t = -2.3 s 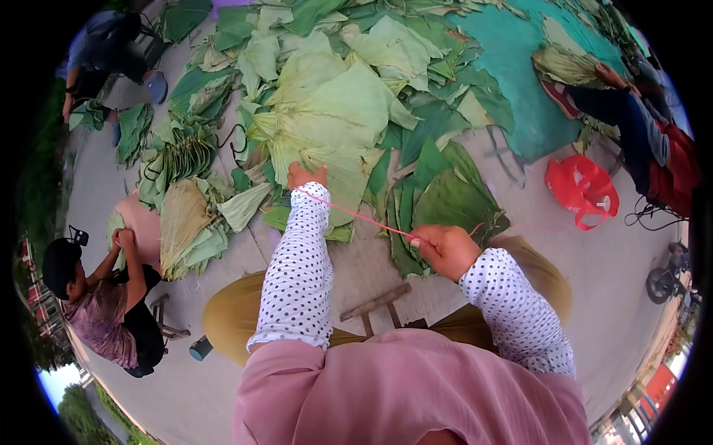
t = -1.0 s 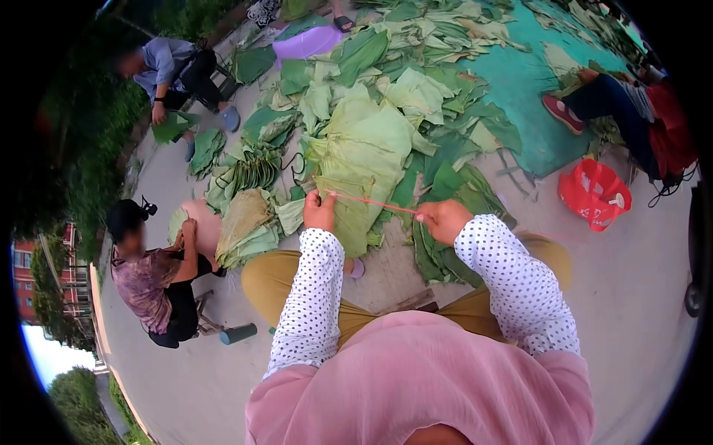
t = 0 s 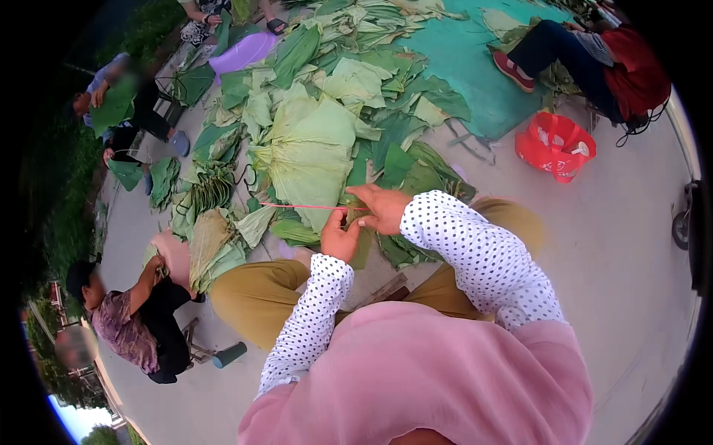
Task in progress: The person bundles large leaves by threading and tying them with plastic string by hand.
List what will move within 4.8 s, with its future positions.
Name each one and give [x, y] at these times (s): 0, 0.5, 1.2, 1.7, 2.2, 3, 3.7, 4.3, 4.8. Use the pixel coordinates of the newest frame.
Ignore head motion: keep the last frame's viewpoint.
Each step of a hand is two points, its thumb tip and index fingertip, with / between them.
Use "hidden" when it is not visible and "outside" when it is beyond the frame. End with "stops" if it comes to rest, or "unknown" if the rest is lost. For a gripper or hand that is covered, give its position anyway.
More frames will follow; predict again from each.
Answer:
pink plastic string: [332, 208] [334, 217] [322, 233] [313, 207] [312, 207] [310, 213] [291, 207] [302, 223] [317, 215]
folded lotus leaf: [359, 231] [361, 216] [387, 201] [402, 175] stops
folded lotus leaf: [310, 161] [310, 161] [310, 161] [310, 161] [275, 178] [267, 234] [249, 234] [242, 230] [279, 215]
left hand: [356, 220]/[350, 210] [334, 209]/[343, 208] [315, 230]/[324, 226] [291, 210]/[287, 210] [263, 192]/[255, 191] [236, 226]/[234, 215] [227, 215]/[223, 212] [241, 225]/[235, 220] [283, 216]/[275, 208]
right hand: [358, 224]/[346, 196] [362, 220]/[369, 212] [366, 231]/[362, 221] [341, 212]/[343, 210] [340, 211]/[343, 209] [345, 214]/[360, 216] [340, 207]/[355, 209] [347, 224]/[363, 224] [349, 219]/[366, 219]

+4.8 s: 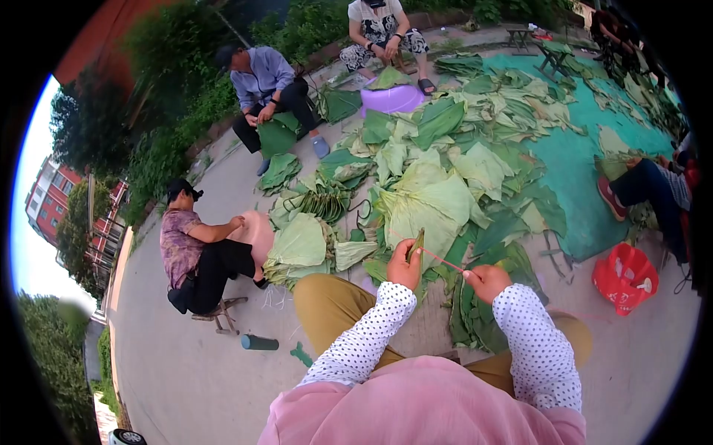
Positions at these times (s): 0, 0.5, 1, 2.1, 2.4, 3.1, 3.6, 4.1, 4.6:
pink plastic string: [443, 261] [440, 254] [464, 266] [468, 270] [455, 254] [456, 240] [459, 236] [449, 244] [456, 250]
folded lotus leaf: [416, 248] [468, 290] [496, 260] [505, 268] [511, 263] stops
folded lotus leaf: [427, 209] [427, 209] [427, 209] [427, 209] [427, 209] [438, 202] [436, 199] [424, 233] [423, 244]
left hand: [417, 250]/[414, 242] [459, 271]/[460, 259] [463, 271]/[467, 258] [465, 273]/[470, 262] [463, 262]/[467, 250] [416, 205]/[409, 202] [411, 198]/[404, 197] [394, 221]/[395, 219] [400, 222]/[401, 221]
right hand: [466, 274]/[476, 281] [470, 265]/[473, 248] [505, 284]/[503, 276] [531, 302]/[528, 294] [489, 267]/[490, 257] [484, 248]/[480, 243] [485, 251]/[483, 247] [479, 261]/[478, 257] [490, 269]/[486, 263]

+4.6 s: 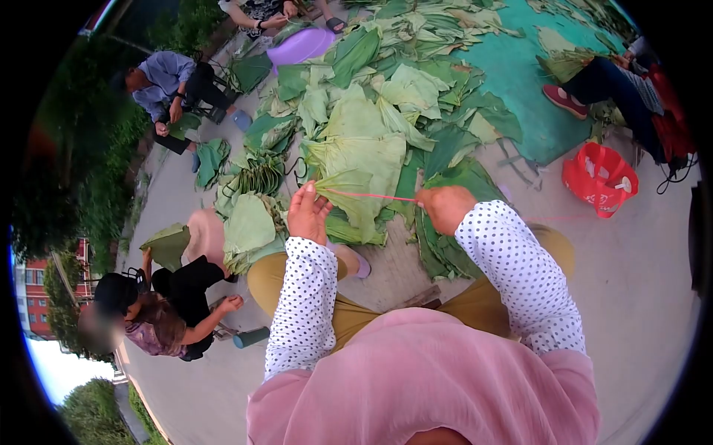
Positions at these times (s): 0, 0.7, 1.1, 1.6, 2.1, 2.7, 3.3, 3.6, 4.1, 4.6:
pink plastic string: [384, 197] [396, 197] [409, 194] [372, 207] [376, 186] [374, 193] [376, 181] [372, 201] [391, 192] [399, 188]
folded lotus leaf: [348, 198] [412, 213] [421, 217] [445, 185] [465, 184] stops
folded lotus leaf: [362, 156] [362, 156] [362, 156] [362, 156] [362, 156] [367, 163] [350, 188] [346, 206] [401, 214] [432, 212]
left hand: [309, 187]/[312, 184] [405, 190]/[408, 188] [384, 187]/[400, 186] [359, 200]/[379, 199] [341, 171]/[339, 169] [360, 155]/[352, 155] [312, 180]/[308, 176] [306, 201]/[304, 194] [398, 197]/[397, 185] [395, 186]/[402, 181]
right hand: [432, 209]/[425, 201] [415, 203]/[412, 183] [453, 195]/[443, 186] [426, 209]/[420, 197] [407, 187]/[404, 183] [411, 195]/[400, 185] [405, 189]/[412, 191] [405, 205]/[411, 207] [420, 199]/[427, 198] [429, 190]/[426, 183]

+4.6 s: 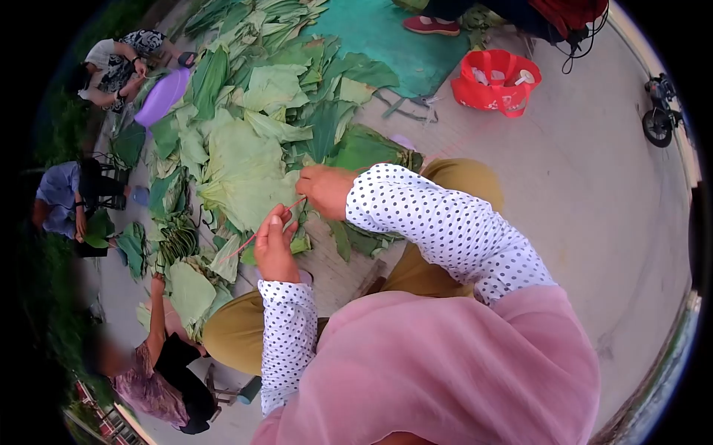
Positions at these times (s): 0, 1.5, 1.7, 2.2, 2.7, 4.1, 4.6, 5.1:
pink plastic string: [281, 215] [258, 237] [258, 234] [252, 235] [253, 248] [293, 221] [256, 225] [256, 225]
folded lotus leaf: [329, 217] [347, 175] [347, 175] [347, 175] [347, 175] hidden hidden hidden
folded lotus leaf: [245, 178] [256, 197] [255, 197] [256, 237] [252, 245] [348, 184] [360, 199] [360, 199]
left hand: [273, 217]/[280, 206] [233, 202]/[225, 197] [231, 204]/[226, 201] [214, 254]/[206, 245] [216, 265]/[205, 256] [283, 242]/[277, 220] [262, 246]/[266, 233] [222, 204]/[211, 213]
right hand: [313, 200]/[306, 194] [277, 227]/[279, 225] [279, 226]/[281, 225] [278, 227]/[285, 225] [283, 236]/[291, 233] [385, 179]/[372, 171] [281, 224]/[281, 218] [276, 215]/[279, 212]

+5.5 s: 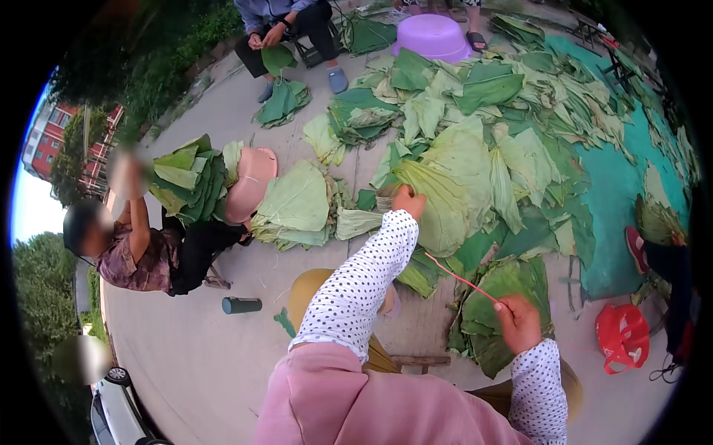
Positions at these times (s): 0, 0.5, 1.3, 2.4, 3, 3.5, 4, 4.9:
pink plastic string: [474, 286] [503, 303] [506, 289] [526, 290] [520, 255] [474, 235] [508, 276] [507, 287]
folded lotus leaf: [440, 202] [451, 254] [473, 261] [502, 265] [497, 239] [447, 235] [481, 270] [507, 278]
left hand: [428, 200]/[422, 195] [450, 231]/[449, 207] [478, 245]/[481, 221] [498, 248]/[497, 237] [493, 224]/[496, 206] [470, 224]/[470, 214] [484, 252]/[473, 245] [486, 280]/[486, 263]
right hand: [497, 306]/[498, 305] [520, 329]/[517, 325] [517, 303]/[515, 302] [529, 305]/[526, 300] [533, 275]/[533, 270] [512, 267]/[510, 262] [520, 298]/[516, 294] [513, 303]/[510, 299]

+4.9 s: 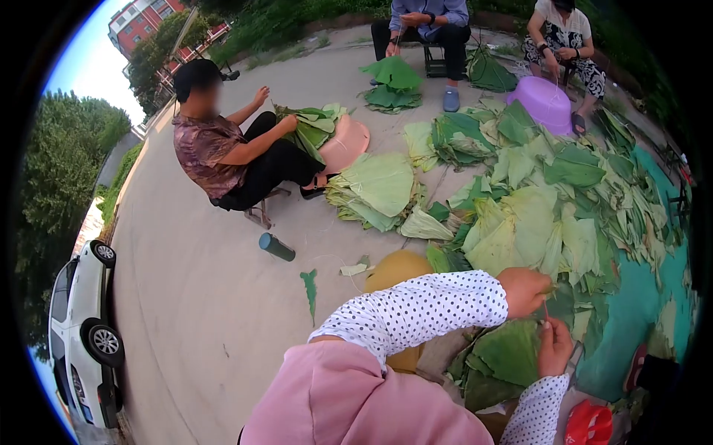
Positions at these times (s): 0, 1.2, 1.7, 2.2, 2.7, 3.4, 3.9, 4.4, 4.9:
pink plastic string: [547, 311] [569, 309] [567, 304] [563, 284] [551, 332] [553, 322] [564, 305] [553, 307] [546, 309]
folded lotus leaf: [554, 300] [558, 333] [536, 351] [519, 361] stops
left hand: [538, 296]/[542, 281] [567, 289]/[565, 286] [563, 289]/[562, 286] [566, 268]/[577, 259] [552, 298]/[564, 293] [552, 300]/[560, 295] [544, 318]/[551, 321] [494, 307]/[495, 296] [481, 317]/[481, 306]
right hand: [547, 327]/[545, 322] [567, 333]/[573, 326] [555, 347]/[567, 333] [558, 314]/[555, 310] [541, 377]/[545, 366] [538, 376]/[553, 358] [561, 327]/[558, 325] [561, 328]/[560, 324] [555, 327]/[554, 324]

